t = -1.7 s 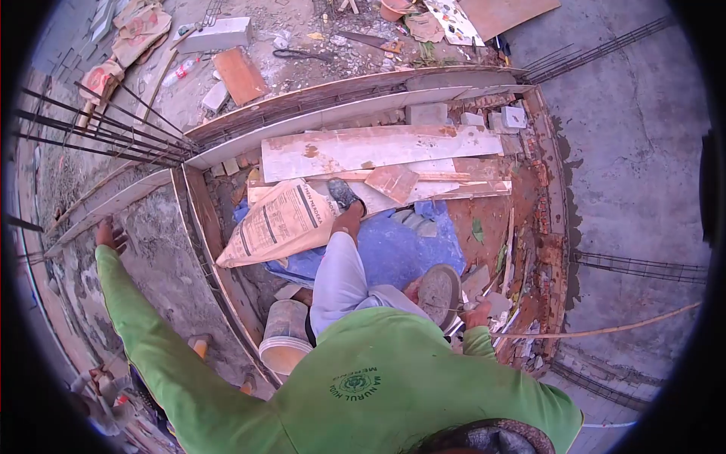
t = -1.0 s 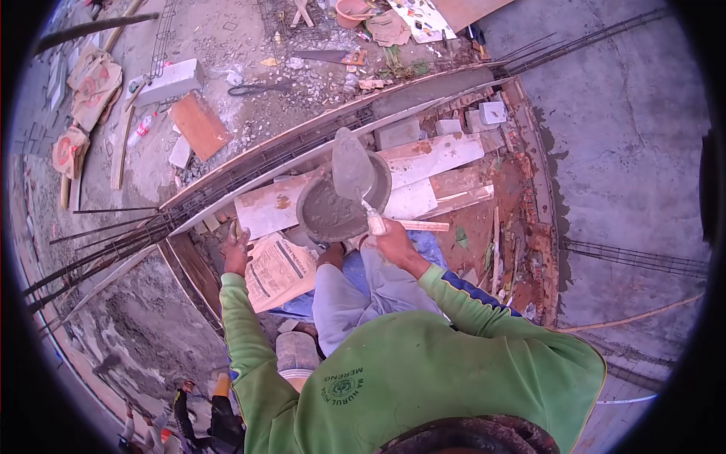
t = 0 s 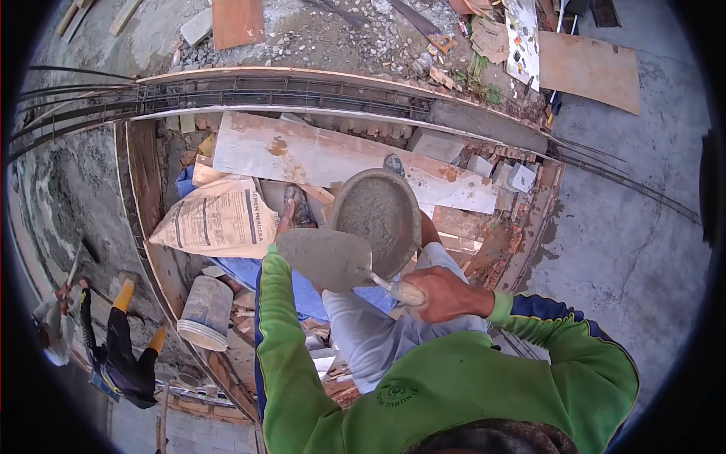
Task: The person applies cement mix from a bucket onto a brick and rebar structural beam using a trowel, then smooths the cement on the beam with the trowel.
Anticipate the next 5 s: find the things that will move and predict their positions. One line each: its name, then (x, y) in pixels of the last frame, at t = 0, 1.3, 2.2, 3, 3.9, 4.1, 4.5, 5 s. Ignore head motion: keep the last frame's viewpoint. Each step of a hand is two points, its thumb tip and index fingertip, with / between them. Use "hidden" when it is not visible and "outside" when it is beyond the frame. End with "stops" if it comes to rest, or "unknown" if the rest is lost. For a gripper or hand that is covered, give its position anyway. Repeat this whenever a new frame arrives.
red cement-stained bucket: (374, 221) (442, 129) (441, 101) (335, 144) (331, 149) (327, 144) (361, 142) (347, 174)
wooden-handled steel trowel: (340, 263) (473, 59) (471, 30) (362, 123) (346, 133) (348, 137) (359, 157) (423, 108)
left hand: (291, 205)/(295, 196) (413, 149)/(423, 148) (421, 125)/(429, 128) (339, 200)/(326, 197) (340, 178)/(331, 174) (330, 175)/(324, 171) (355, 175)/(348, 169) (347, 205)/(343, 204)
right hand: (416, 303)/(409, 287) (474, 95)/(476, 91) (472, 56)/(471, 55) (358, 160)/(359, 159) (367, 147)/(352, 136) (371, 155)/(357, 143) (397, 178)/(384, 162) (442, 124)/(439, 115)

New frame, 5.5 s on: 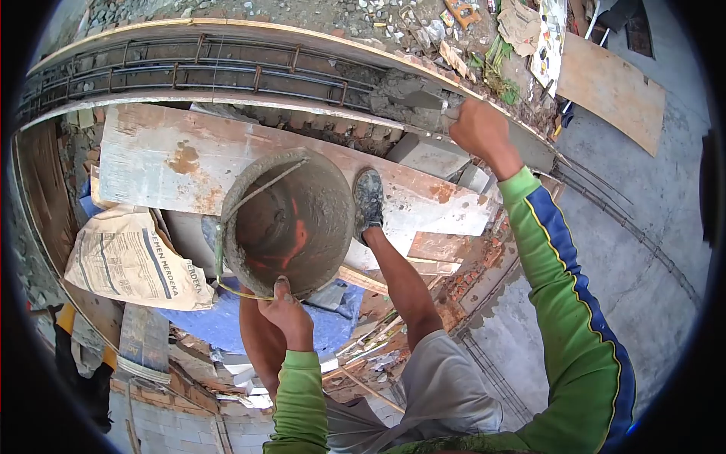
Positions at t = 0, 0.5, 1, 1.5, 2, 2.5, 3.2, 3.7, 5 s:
red cement-stained bucket: (287, 225) (290, 217) (298, 217) (313, 213) (310, 209) (292, 219) (288, 216) (294, 215) hidden
wooden-handled steel trowel: (431, 104) (459, 107) (459, 128) (449, 123) (490, 132) (425, 106) (408, 104) (511, 147) hidden
left hand: (283, 280)/(272, 269) (282, 273)/(266, 261) (294, 269)/(282, 260) (307, 261)/(295, 257) (302, 258)/(287, 249) (284, 268)/(268, 255) (278, 265)/(264, 250) (280, 263)/(268, 255) unknown
right hand: (455, 121)/(460, 117) (490, 129)/(494, 124) (485, 144)/(481, 138) (463, 131)/(470, 132) (507, 168)/(505, 150) (440, 116)/(443, 113) (454, 130)/(446, 122) (515, 179)/(517, 167) unknown

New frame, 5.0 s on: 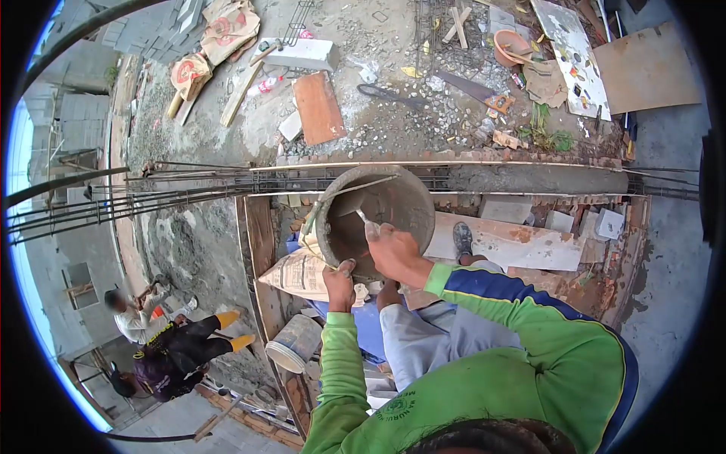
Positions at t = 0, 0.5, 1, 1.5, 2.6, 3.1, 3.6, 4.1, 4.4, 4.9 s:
red cement-stained bucket: (374, 221) (334, 264) (447, 228) (578, 196) (370, 425) (378, 438) (367, 423) (421, 423) (431, 415) (335, 445)
wooden-handled steel trowel: (355, 210) (403, 242) (574, 241) (528, 236) (439, 126) (254, 243) (252, 274) (220, 334) (236, 364) (236, 375)
left hand: (352, 264)/(348, 259) (330, 350)/(304, 323) (394, 309)/(378, 284) (514, 270)/(507, 237) (391, 433)/(390, 430) (328, 301)/(341, 301) (385, 438)/(386, 434) (433, 428)/(432, 420) (436, 419)/(436, 412) (348, 453)/(348, 450)
right hand: (385, 248)/(384, 232) (437, 265)/(424, 240) (580, 285)/(576, 237) (575, 264)/(545, 246) (425, 204)/(429, 187) (283, 268)/(283, 269) (275, 292)/(274, 290) (240, 341)/(241, 339) (251, 367)/(252, 367) (247, 381)/(248, 378)

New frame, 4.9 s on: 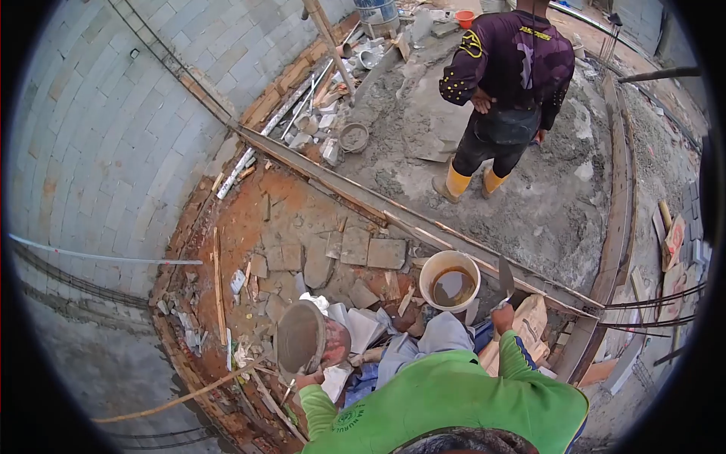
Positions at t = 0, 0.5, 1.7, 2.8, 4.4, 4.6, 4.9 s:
red cement-stained bucket: (311, 339) (263, 259) (259, 217) (298, 141) (350, 129) stops
red cement-stained bucket: (354, 137) (354, 137) (354, 137) (354, 137) (382, 173) (378, 210) (350, 243)
wooden-handled steel trowel: (506, 281) (429, 209) (329, 109) (329, 138) (397, 154) (391, 204) (352, 253)
left hand: (300, 366)/(304, 362) (261, 277)/(262, 274) (261, 214)/(268, 218) (291, 142)/(294, 147) (285, 147)/(285, 152) (288, 141)/(289, 148) (310, 92)/(313, 97)
right hand: (497, 307)/(498, 306) (430, 233)/(437, 236) (333, 116)/(338, 118) (340, 135)/(341, 137) (382, 161)/(379, 163) (372, 202)/(372, 208) (345, 241)/(345, 241)

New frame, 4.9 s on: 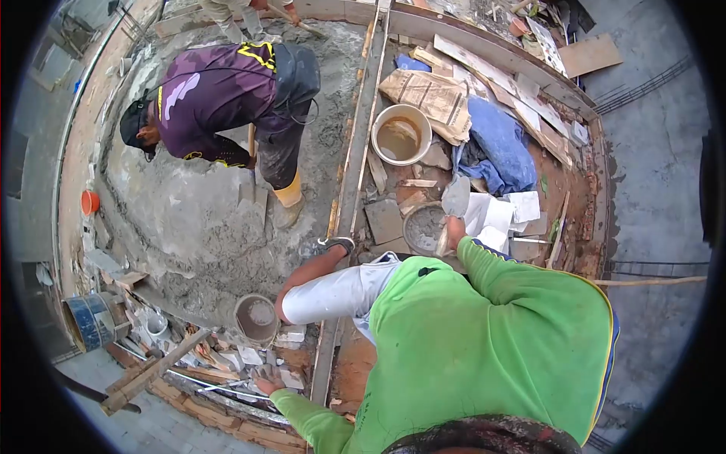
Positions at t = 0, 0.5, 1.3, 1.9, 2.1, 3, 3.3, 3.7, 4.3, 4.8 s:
red cement-stained bucket: (428, 229) (490, 241) (512, 201) (529, 137) (524, 134) (504, 121) (493, 127) (487, 131) stops
wooden-handled steel trowel: (455, 202) (537, 243) (551, 212) hidden hidden (532, 112) (515, 115) (513, 120) (516, 121) (520, 121)
long whitish plywood board: (507, 82) (507, 82) (507, 82) (507, 82) (507, 82) (507, 82) (507, 82) (481, 70) (529, 110) (540, 167)
left hand: (250, 373)/(252, 368) (287, 318)/(287, 326) (396, 66)/(386, 76) (413, 5)/(403, 12) outside (429, 53)/(417, 55) (440, 46)/(430, 44) (464, 39)/(460, 41) (552, 67)/(551, 70) (513, 31)/(510, 35)
right hand: (446, 216)/(443, 220) (527, 237)/(520, 235) (546, 202)/(541, 199) (534, 106)/(528, 106) (511, 51)/(505, 50) (528, 111)/(525, 112) (514, 115)/(512, 115) (508, 119)/(508, 118) (502, 128)/(498, 128) (509, 109)/(506, 115)

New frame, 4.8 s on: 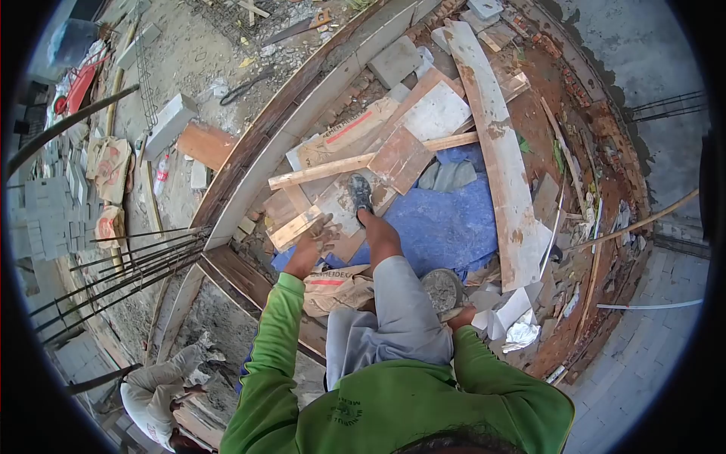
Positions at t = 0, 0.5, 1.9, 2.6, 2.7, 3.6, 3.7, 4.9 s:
red cement-stained bucket: (441, 292) (451, 261) (330, 40) (318, 36) (319, 31) (289, 43) (292, 44) (273, 89)
wooden-handled steel trowel: (476, 302) (496, 278) outside (302, 6) (303, 6) (288, 15) (285, 18) (359, 17)
left hand: (331, 236)/(331, 223) (157, 209)/(156, 213) (335, 79)/(346, 85) (319, 56)/(337, 53) (318, 50)/(335, 47) (291, 74)/(297, 77) (287, 74)/(292, 79) (259, 86)/(260, 97)
right hand: (452, 306)/(453, 302) (479, 273)/(473, 270) outside (309, 11)/(308, 14) (310, 9)/(310, 12) (281, 16)/(278, 22) (277, 19)/(276, 27) (370, 15)/(374, 17)

